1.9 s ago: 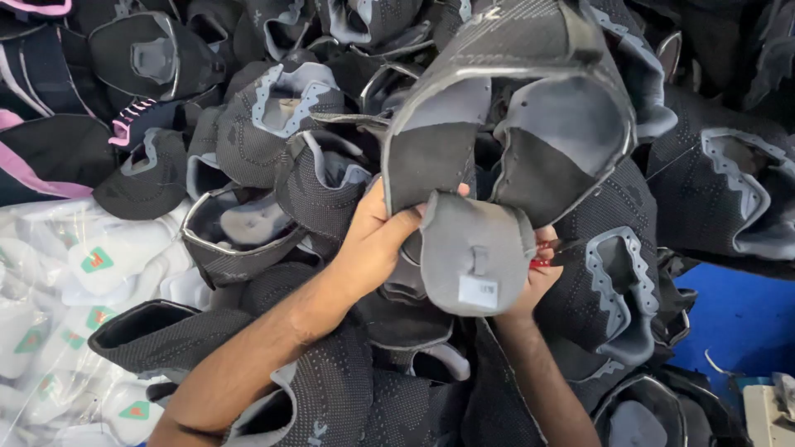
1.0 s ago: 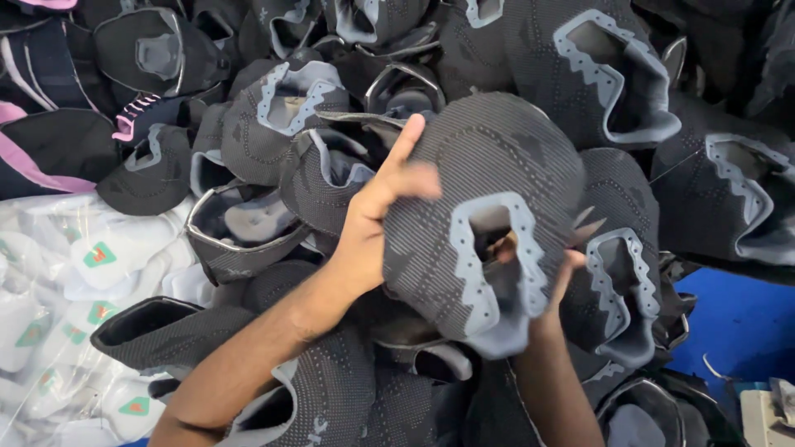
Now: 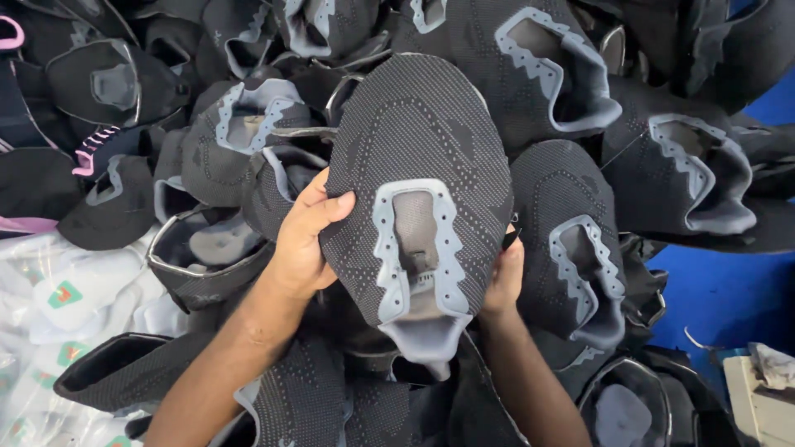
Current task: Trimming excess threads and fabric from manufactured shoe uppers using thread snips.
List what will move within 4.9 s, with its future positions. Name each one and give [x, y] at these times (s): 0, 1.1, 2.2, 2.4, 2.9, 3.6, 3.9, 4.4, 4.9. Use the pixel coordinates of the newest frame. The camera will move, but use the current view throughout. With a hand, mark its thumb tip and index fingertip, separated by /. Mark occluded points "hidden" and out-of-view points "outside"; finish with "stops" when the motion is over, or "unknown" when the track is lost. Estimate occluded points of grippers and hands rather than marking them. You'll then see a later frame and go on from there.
red thread snips: [512, 233] hidden hidden hidden [496, 217] [594, 255] hidden hidden hidden
black knit shoe upper with grey trim: [420, 205] [446, 205] [448, 208] [451, 208] outside hidden hidden hidden hidden
black knit shoe upper with grey trim: [571, 248] [571, 248] [571, 248] [571, 248] [571, 248] [539, 238] [561, 253] [372, 281] [306, 329]
black knit shoe upper with grey trim: [681, 164] [681, 164] [681, 164] [681, 164] [681, 164] [681, 164] [681, 164] [580, 163] [440, 218]
left hand: [349, 198]/[372, 165] [339, 210]/[401, 197] [354, 216]/[405, 210] [378, 222]/[415, 212] [181, 58]/[204, 25] [309, 141]/[310, 134] [313, 142]/[313, 136] [326, 148]/[325, 140] [265, 142]/[305, 125]
right hand: [514, 241]/[471, 214] [535, 222]/[490, 201] [537, 224]/[485, 204] [537, 220]/[488, 199] [523, 213]/[479, 223] [579, 267]/[585, 250] [579, 270]/[600, 240] [387, 283]/[409, 230] [349, 346]/[341, 272]

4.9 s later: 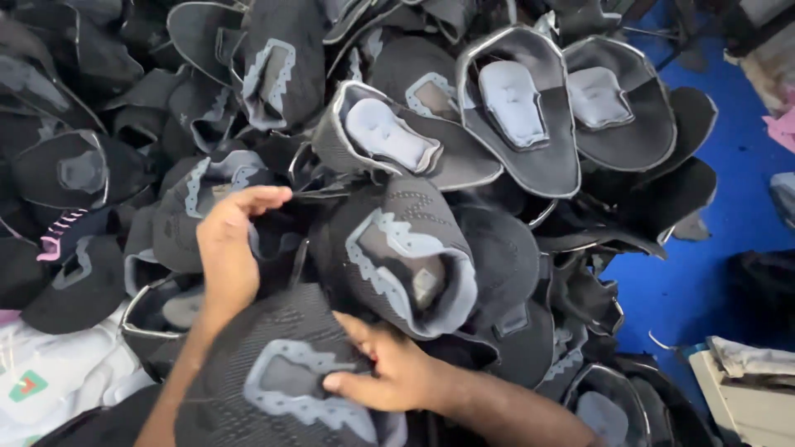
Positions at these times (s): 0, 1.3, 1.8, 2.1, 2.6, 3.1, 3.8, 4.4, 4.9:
red thread snips: hidden hidden hidden [663, 93] [453, 170] [468, 179] [392, 373] [343, 388] [444, 191]
black knit shoe upper with grey trim: [416, 81] [416, 81] [416, 81] [416, 81] [437, 109] [437, 123] [341, 243] [332, 250] [321, 249]
black knit shoe upper with grey trim: [286, 372] [280, 444] hidden hidden hidden hidden hidden hidden hidden
black knit shoe upper with grey trim: [400, 255] hidden hidden hidden outside stops
black shoe upper with grey lining: [400, 139] [418, 229] [327, 280] [274, 310] [187, 358] stops
black shoe upper with grey lining: [517, 109] [530, 172] [443, 283] [397, 342] [330, 428] stops
black shoe upper with grey lining: [615, 106] [624, 138] [547, 282] [510, 352] [464, 337] [438, 354] [410, 366] stops
left hand: [235, 211]/[270, 192] [456, 310]/[453, 302] unknown
right hand: [331, 386]/[316, 317] outside/[415, 446] outside [621, 96]/[599, 98] [453, 165]/[451, 160] [463, 186]/[464, 162] [369, 399]/[382, 390] [349, 387]/[343, 374] [464, 164]/[439, 187]

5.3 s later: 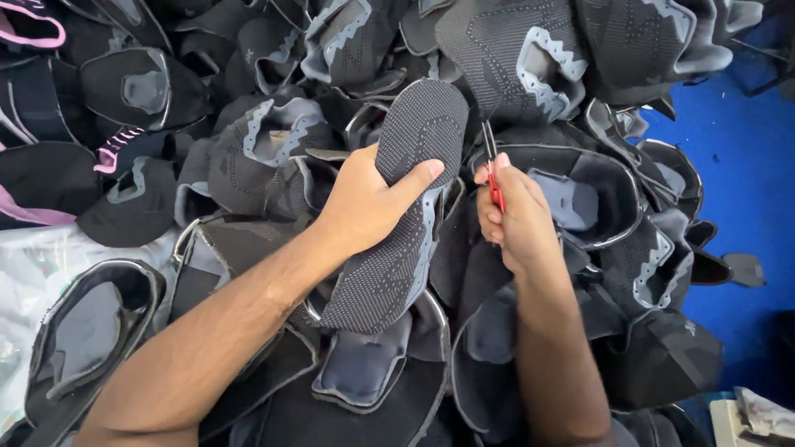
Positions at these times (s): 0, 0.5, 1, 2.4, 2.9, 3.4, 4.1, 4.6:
red thread snips: [493, 174] [484, 150] [488, 161] [512, 254] [451, 242] [441, 234] [596, 238] [538, 211]
black knit shoe upper with grey trim: [397, 211] [406, 211] [393, 193] [390, 167] [409, 171] [411, 175] [455, 202] [437, 198]
left hand: [436, 168]/[432, 155] [437, 171]/[435, 159] [414, 159]/[415, 147] [385, 213]/[397, 193] [393, 218]/[407, 208] [390, 219]/[406, 205] [422, 249]/[434, 245] [407, 255]/[428, 222]
right hand: [505, 158]/[480, 183] [494, 142]/[473, 169] [500, 153]/[473, 179] [544, 251]/[516, 244] [435, 251]/[451, 247] [453, 246]/[460, 252] [545, 221]/[542, 225] [489, 215]/[507, 219]

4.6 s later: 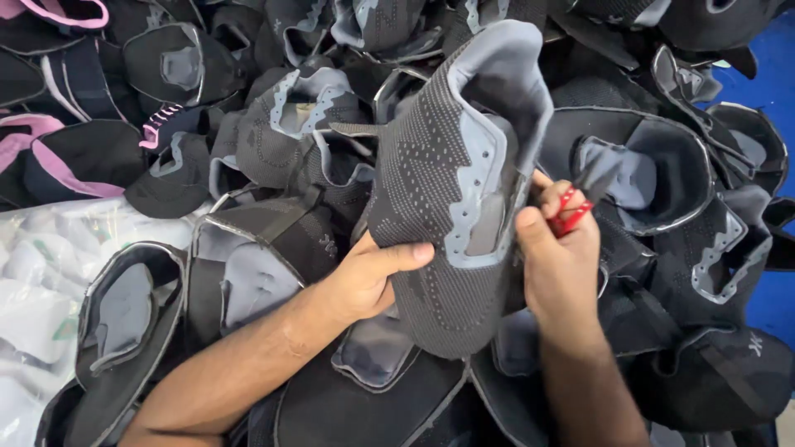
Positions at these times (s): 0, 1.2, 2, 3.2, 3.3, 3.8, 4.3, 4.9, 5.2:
red thread snips: [579, 204] [558, 238] hidden [534, 230] [536, 229] [539, 231] [532, 234] [533, 231] [560, 230]
black knit shoe upper with grey trim: [457, 192] [429, 206] [423, 197] [425, 203] [425, 202] [426, 203] [427, 201] [433, 209] [424, 205]
left hand: [425, 252]/[450, 214] [381, 220]/[421, 184] [381, 214]/[422, 184] [384, 235]/[418, 195] [384, 236]/[419, 195] [386, 234]/[422, 197] [387, 237]/[422, 197] [402, 248]/[439, 212] [380, 223]/[415, 185]
right hand: [521, 208]/[542, 212] [564, 272]/[569, 223] [544, 229]/[538, 232] [515, 232]/[539, 227] [516, 232]/[541, 227] [517, 238]/[535, 231] [516, 239]/[537, 231] [517, 238]/[533, 234] [560, 243]/[556, 238]

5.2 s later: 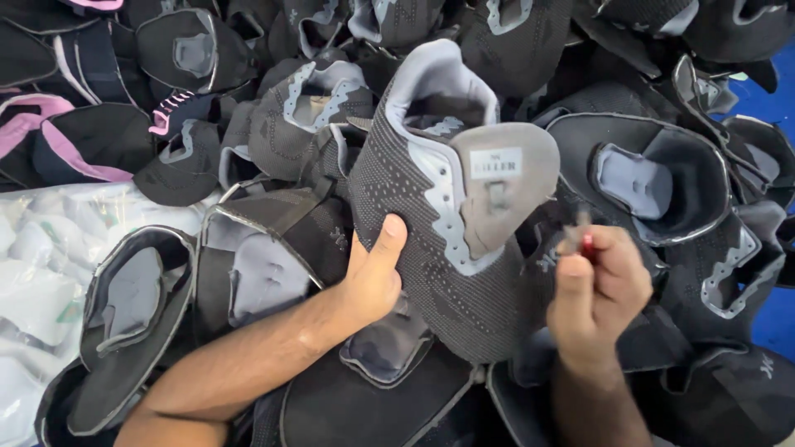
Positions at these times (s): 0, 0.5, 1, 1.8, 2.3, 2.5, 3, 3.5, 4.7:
red thread snips: [584, 238] [549, 243] [636, 245] [551, 205] [619, 231] [618, 239] [617, 258] [534, 317] [506, 289]
black knit shoe upper with grey trim: [445, 205] [449, 207] [447, 207] [439, 206] [451, 224] [462, 224] [452, 212] [446, 212] [430, 248]
left hand: [399, 222]/[436, 183] [412, 237]/[447, 195] [401, 223]/[438, 185] [369, 180]/[419, 163] [394, 198]/[436, 179] [406, 216]/[443, 192] [405, 216]/[438, 182] [387, 197]/[431, 180] [411, 340]/[479, 273]
right hand: [583, 251]/[579, 246] [536, 247]/[547, 247] [622, 269]/[601, 252] [547, 216]/[546, 216] [620, 246]/[588, 238] [531, 289]/[564, 253] [544, 231]/[565, 256] [474, 286]/[522, 292] [486, 279]/[471, 250]

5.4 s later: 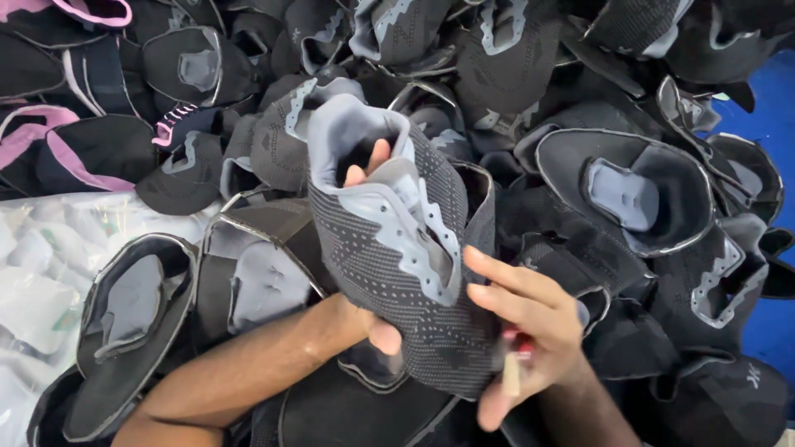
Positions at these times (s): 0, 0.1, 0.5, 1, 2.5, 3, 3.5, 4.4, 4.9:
red thread snips: [517, 356] [469, 351] [496, 343] [643, 282] hidden hidden [456, 231] [527, 250] [516, 260]
black knit shoe upper with grey trim: [400, 248] [397, 243] [387, 245] [519, 162] hidden hidden [423, 127] [408, 171] [405, 175]
left hand: [384, 340]/[359, 177] [404, 348]/[401, 209] [445, 350]/[414, 206] [448, 314]/[402, 223] unknown
right hand: [492, 403]/[490, 280] [458, 416]/[462, 270] [461, 341]/[445, 272] [541, 276]/[546, 246] unknown

